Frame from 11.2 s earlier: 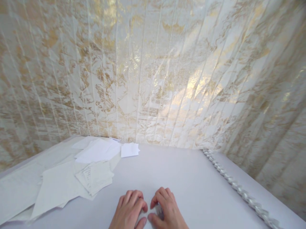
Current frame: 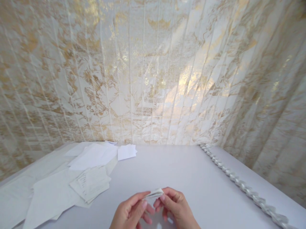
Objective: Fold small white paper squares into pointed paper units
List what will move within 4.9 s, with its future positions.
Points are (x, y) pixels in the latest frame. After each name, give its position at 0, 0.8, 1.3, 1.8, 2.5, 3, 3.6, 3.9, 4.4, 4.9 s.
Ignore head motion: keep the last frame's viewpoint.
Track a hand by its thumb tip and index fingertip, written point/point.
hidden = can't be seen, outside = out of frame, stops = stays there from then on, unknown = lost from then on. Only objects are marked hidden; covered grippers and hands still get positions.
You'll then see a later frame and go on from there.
small folded white paper: (154, 194) (148, 212) (149, 210) (149, 211) (150, 212) (154, 203) (152, 205) (153, 205) (152, 205) (150, 204)
right hand: (159, 195)/(155, 200) (153, 213)/(149, 216) (157, 200)/(157, 206) (157, 200)/(152, 200) (162, 206)/(158, 212) (157, 208)/(156, 208) (159, 208)/(159, 213) (159, 202)/(161, 208) (161, 203)/(159, 205) (156, 206)/(152, 205)

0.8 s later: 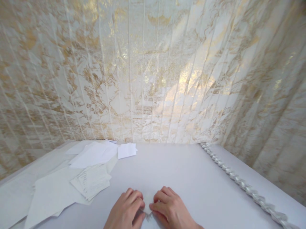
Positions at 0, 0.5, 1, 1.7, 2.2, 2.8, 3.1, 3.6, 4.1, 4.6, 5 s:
small folded white paper: (148, 210) (149, 208) (149, 208) (150, 210) (154, 201) (152, 203) (152, 202) (152, 202) (150, 202) (153, 204) (150, 202)
left hand: (138, 214)/(143, 214) (140, 199)/(142, 206) (139, 199)/(141, 202) (144, 203)/(152, 195) (146, 200)/(147, 202) (145, 208)/(145, 210) (145, 202)/(145, 207) (143, 204)/(147, 204) (142, 205)/(150, 201) (148, 209)/(152, 202) (146, 203)/(149, 203)
right hand: (153, 210)/(149, 214) (157, 198)/(157, 204) (157, 198)/(152, 198) (162, 204)/(158, 209) (157, 205)/(156, 206) (159, 206)/(159, 210) (158, 200)/(161, 206) (161, 201)/(159, 203) (156, 204)/(152, 203) (164, 207)/(154, 202) (158, 208)/(152, 205)

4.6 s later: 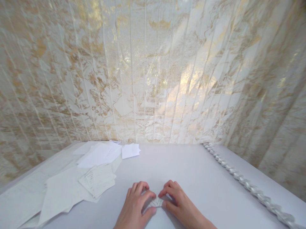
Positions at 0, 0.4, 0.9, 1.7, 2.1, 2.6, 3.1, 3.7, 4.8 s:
small folded white paper: (157, 202) (154, 200) (155, 197) (159, 195) (160, 198) (160, 197) (160, 197) (159, 200) (159, 204)
left hand: (153, 207)/(157, 200) (151, 201)/(153, 201) (153, 201)/(155, 195) (154, 196)/(160, 192) (155, 196)/(160, 192) (157, 196)/(161, 190) (156, 195)/(162, 188) (155, 196)/(162, 186) (152, 216)/(160, 208)
right hand: (168, 205)/(158, 200) (162, 206)/(156, 203) (160, 205)/(153, 198) (163, 205)/(156, 195) (163, 203)/(158, 196) (162, 203)/(159, 197) (162, 206)/(158, 197) (165, 203)/(158, 197) (172, 211)/(159, 212)

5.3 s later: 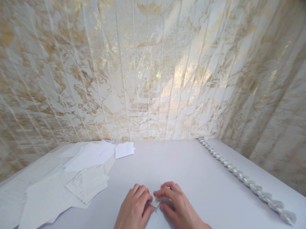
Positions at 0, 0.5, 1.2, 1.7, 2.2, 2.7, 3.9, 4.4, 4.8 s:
small folded white paper: (155, 203) (155, 204) (157, 202) (156, 200) (155, 205) (156, 204) (155, 205) (153, 210) (155, 209)
left hand: (150, 206)/(151, 206) (148, 196)/(150, 202) (149, 199)/(158, 194) (147, 202)/(151, 200) (146, 212)/(148, 214) (150, 208)/(150, 210) (148, 207)/(152, 201) (142, 219)/(150, 212) (148, 214)/(151, 211)
right hand: (167, 209)/(155, 198) (159, 197)/(159, 200) (167, 198)/(159, 195) (163, 204)/(159, 203) (162, 211)/(157, 210) (160, 205)/(161, 211) (164, 207)/(158, 200) (166, 213)/(155, 210) (161, 211)/(155, 210)

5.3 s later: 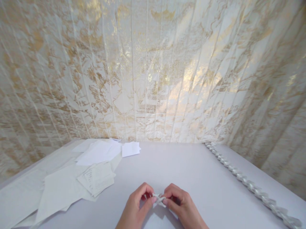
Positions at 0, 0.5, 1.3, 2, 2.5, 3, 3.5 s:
small folded white paper: (159, 200) (160, 189) (162, 195) (160, 203) (159, 205) stops
left hand: (156, 195)/(154, 201) (153, 190)/(152, 196) (153, 195)/(155, 201) (150, 208)/(156, 199) (147, 210)/(155, 200) (145, 215)/(154, 201) unknown
right hand: (162, 198)/(163, 206) (171, 184)/(169, 191) (167, 190)/(164, 194) (168, 199)/(162, 192) (168, 206)/(158, 194) (169, 211)/(158, 193) (169, 214)/(157, 194)

